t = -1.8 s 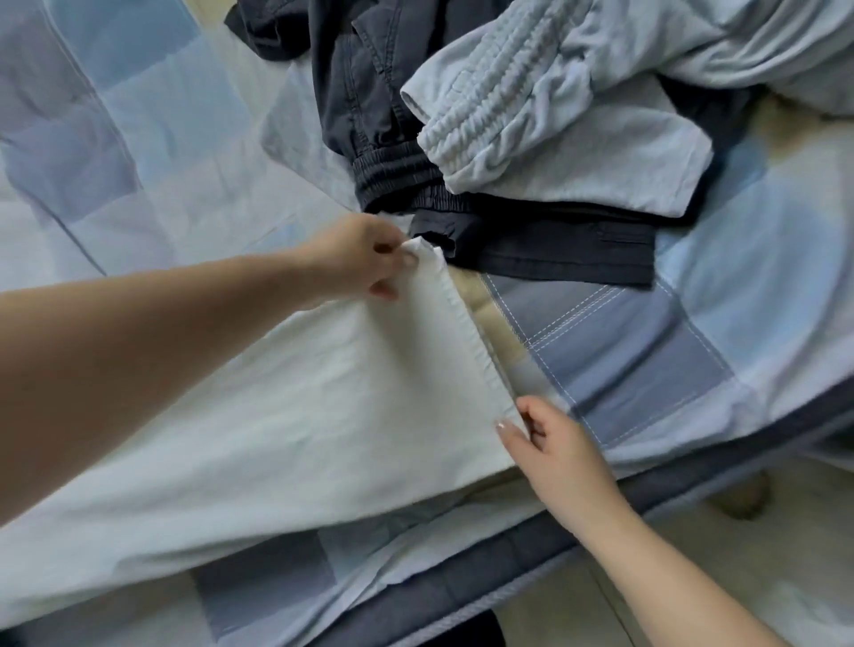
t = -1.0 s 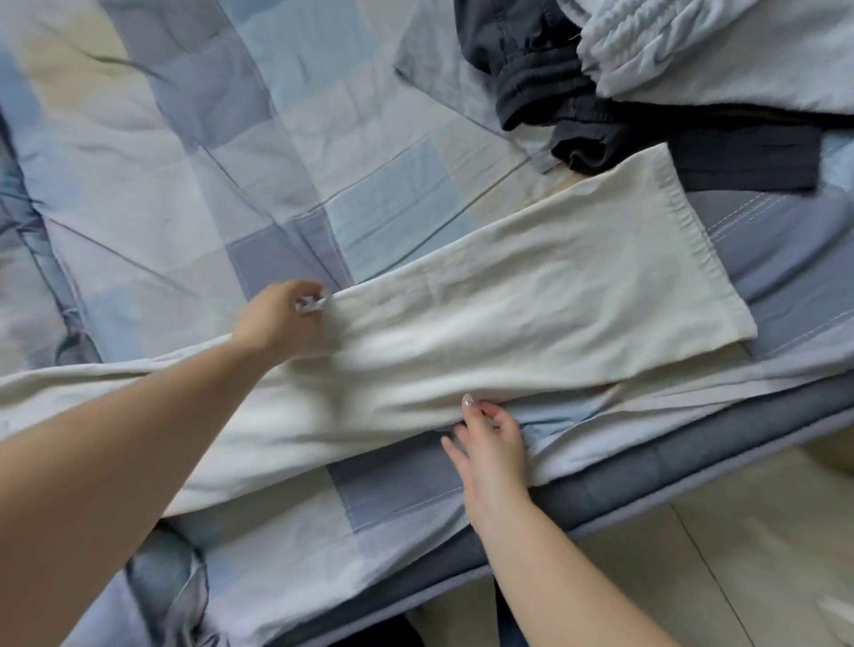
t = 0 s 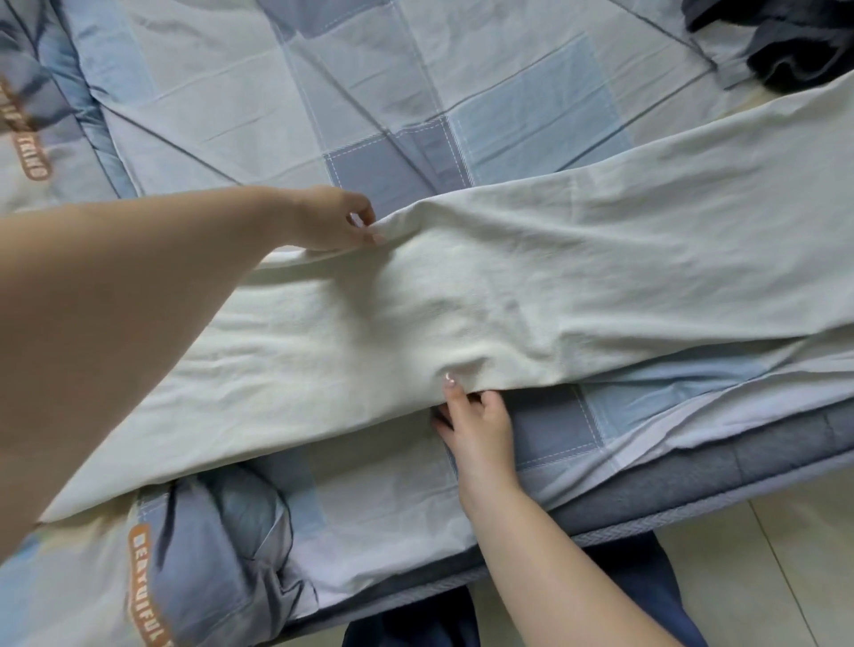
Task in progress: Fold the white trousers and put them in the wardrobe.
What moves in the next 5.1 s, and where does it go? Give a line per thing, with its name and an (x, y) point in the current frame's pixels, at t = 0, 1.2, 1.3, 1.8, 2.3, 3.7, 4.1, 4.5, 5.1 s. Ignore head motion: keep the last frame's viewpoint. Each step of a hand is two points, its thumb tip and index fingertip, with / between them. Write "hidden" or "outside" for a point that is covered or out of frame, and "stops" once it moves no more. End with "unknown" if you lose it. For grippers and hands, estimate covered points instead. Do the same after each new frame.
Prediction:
white trousers: (374, 327) (312, 341) (311, 341) (326, 336) (453, 318) (548, 299) (622, 298) (508, 288) (103, 361)
left hand: (380, 239)/(369, 235) (266, 268)/(243, 279) (268, 248)/(269, 266) (298, 239)/(273, 262) (540, 191)/(517, 190) (609, 173)/(607, 168) outside/(830, 27) outside outside
right hand: (447, 374)/(447, 393) (381, 395)/(392, 389) (366, 397)/(380, 385) (429, 380)/(425, 392) (700, 325)/(686, 319) outside outside (633, 211)/(603, 86) outside

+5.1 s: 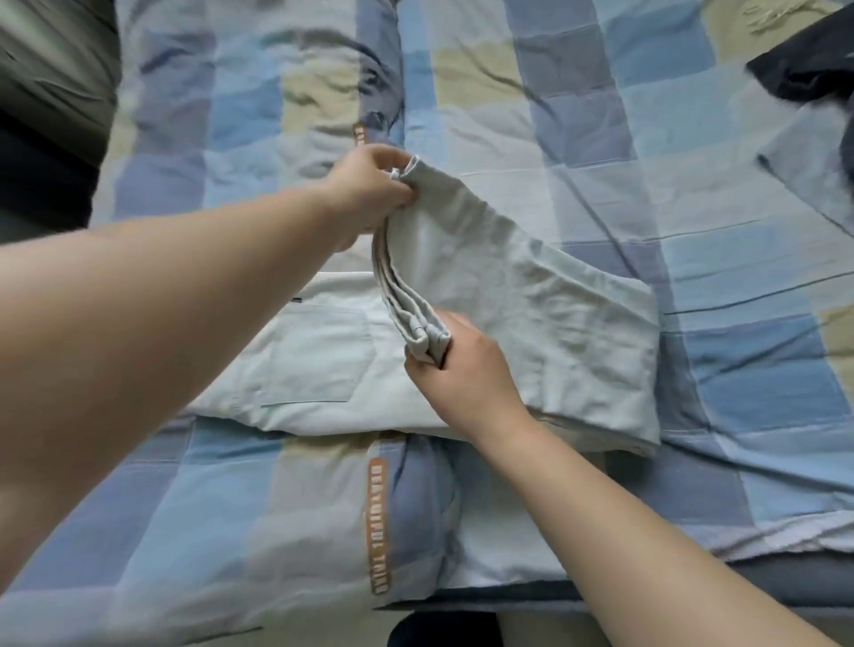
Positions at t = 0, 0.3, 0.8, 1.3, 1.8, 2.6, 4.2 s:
white trousers: (494, 334) (349, 352) (319, 349) (371, 358) (435, 386) (432, 373) (234, 327)
left hand: (412, 197)/(426, 175) (268, 240)/(273, 228) (194, 287)/(201, 278) (415, 285)/(426, 276) (536, 305)/(531, 297) (533, 276)/(529, 268) (276, 402)/(277, 384)
right hand: (411, 352)/(400, 334) (253, 375)/(250, 350) (181, 405)/(196, 366) (487, 420)/(482, 399) (523, 438)/(530, 437) (525, 449)/(525, 441) (159, 358)/(140, 339)

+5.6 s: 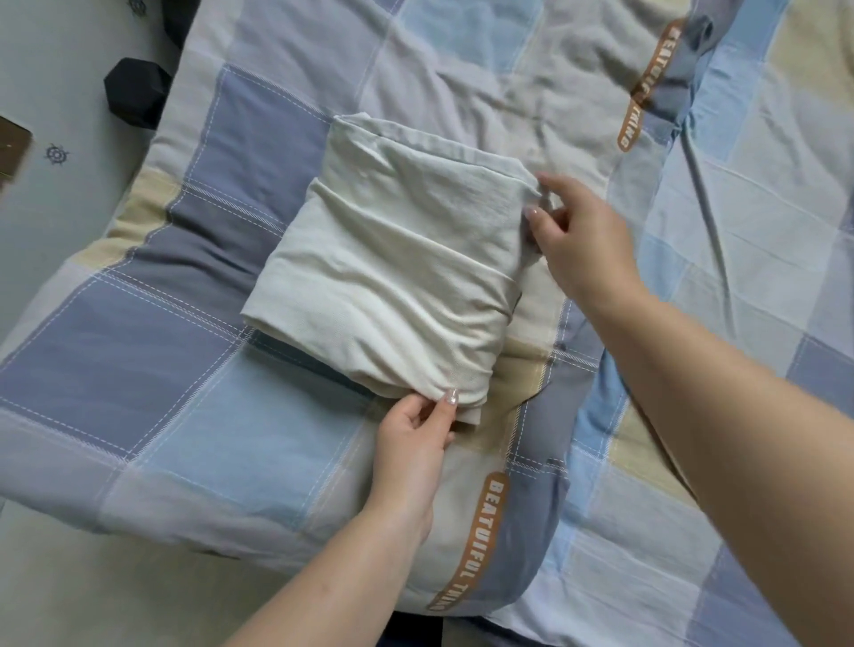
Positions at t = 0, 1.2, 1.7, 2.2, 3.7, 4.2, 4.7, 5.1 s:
white trousers: (400, 260) (411, 266) (398, 267) (399, 261) (435, 262) (431, 276) (591, 436) hidden
left hand: (451, 391)/(460, 399) (287, 283)/(297, 305) (262, 282)/(285, 288) (246, 257)/(241, 240) (364, 215)/(326, 189) (376, 237)/(375, 257) (482, 377)/(470, 341) unknown
right hand: (529, 207)/(534, 172) (436, 136)/(423, 136) (353, 110)/(376, 111) (371, 88)/(398, 55) (503, 307)/(546, 285) (487, 312)/(505, 305) (687, 458)/(672, 426) unknown

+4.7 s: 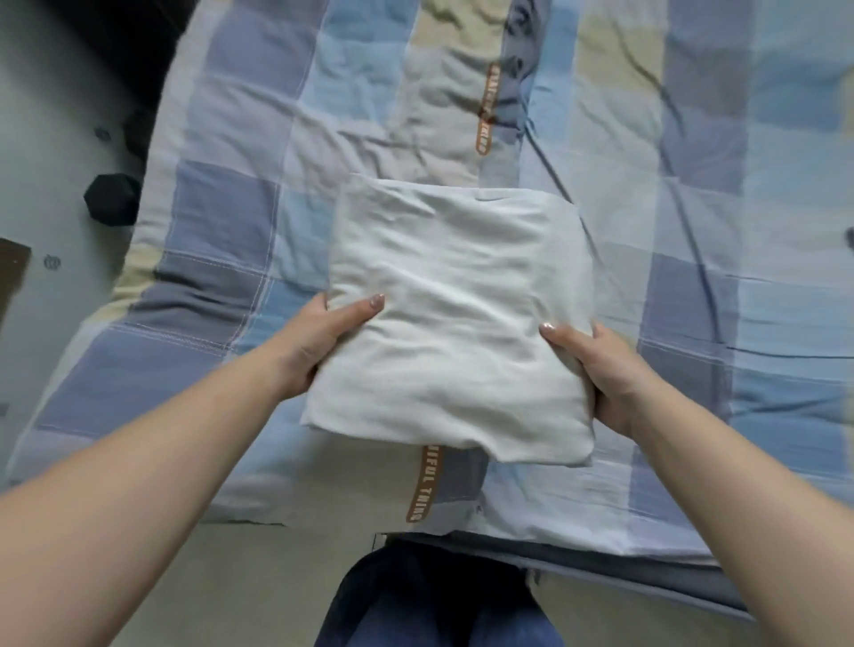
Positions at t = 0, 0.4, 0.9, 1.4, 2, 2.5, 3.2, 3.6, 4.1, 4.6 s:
white trousers: (456, 320) outside hidden hidden hidden hidden hidden hidden hidden hidden
left hand: (382, 302)/(382, 292) (760, 327)/(584, 261) unknown
right hand: (535, 328)/(532, 316) outside unknown

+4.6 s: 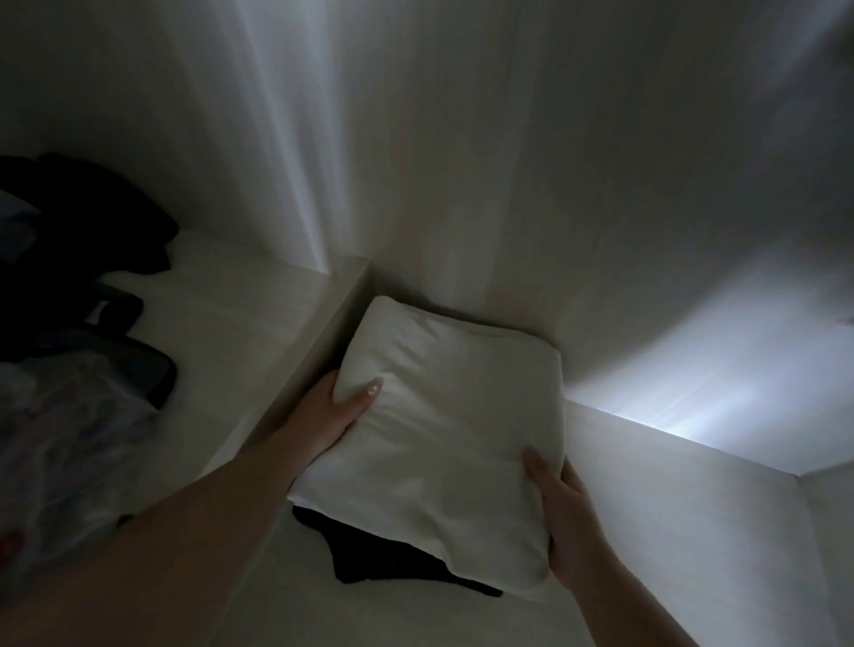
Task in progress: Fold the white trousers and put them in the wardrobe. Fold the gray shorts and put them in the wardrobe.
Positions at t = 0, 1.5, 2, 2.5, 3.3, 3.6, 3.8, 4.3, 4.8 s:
white trousers: (443, 438) (440, 444) (452, 460) (452, 460) hidden hidden hidden hidden hidden
left hand: (383, 381)/(370, 373) (406, 495)/(392, 452) (337, 583)/(340, 574) unknown
right hand: (523, 453)/(517, 438) (456, 517)/(473, 491) (421, 603)/(435, 514) unknown

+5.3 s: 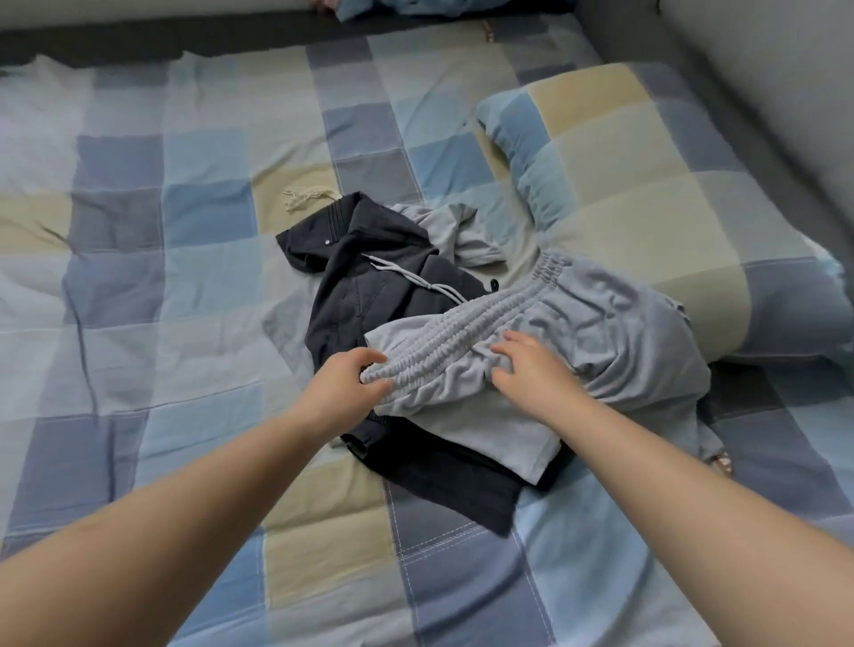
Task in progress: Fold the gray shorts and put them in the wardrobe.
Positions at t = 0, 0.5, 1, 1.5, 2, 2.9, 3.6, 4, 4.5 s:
gray shorts: (560, 347) (559, 347) (534, 367) (318, 452) hidden outside outside (66, 484) (108, 507)
left hand: (391, 376)/(388, 359) (395, 392)/(404, 380) (297, 347)/(332, 339) outside unknown
right hand: (496, 366)/(488, 341) (476, 366)/(456, 343) (458, 415)/(477, 412) (622, 545)/(607, 506) unknown

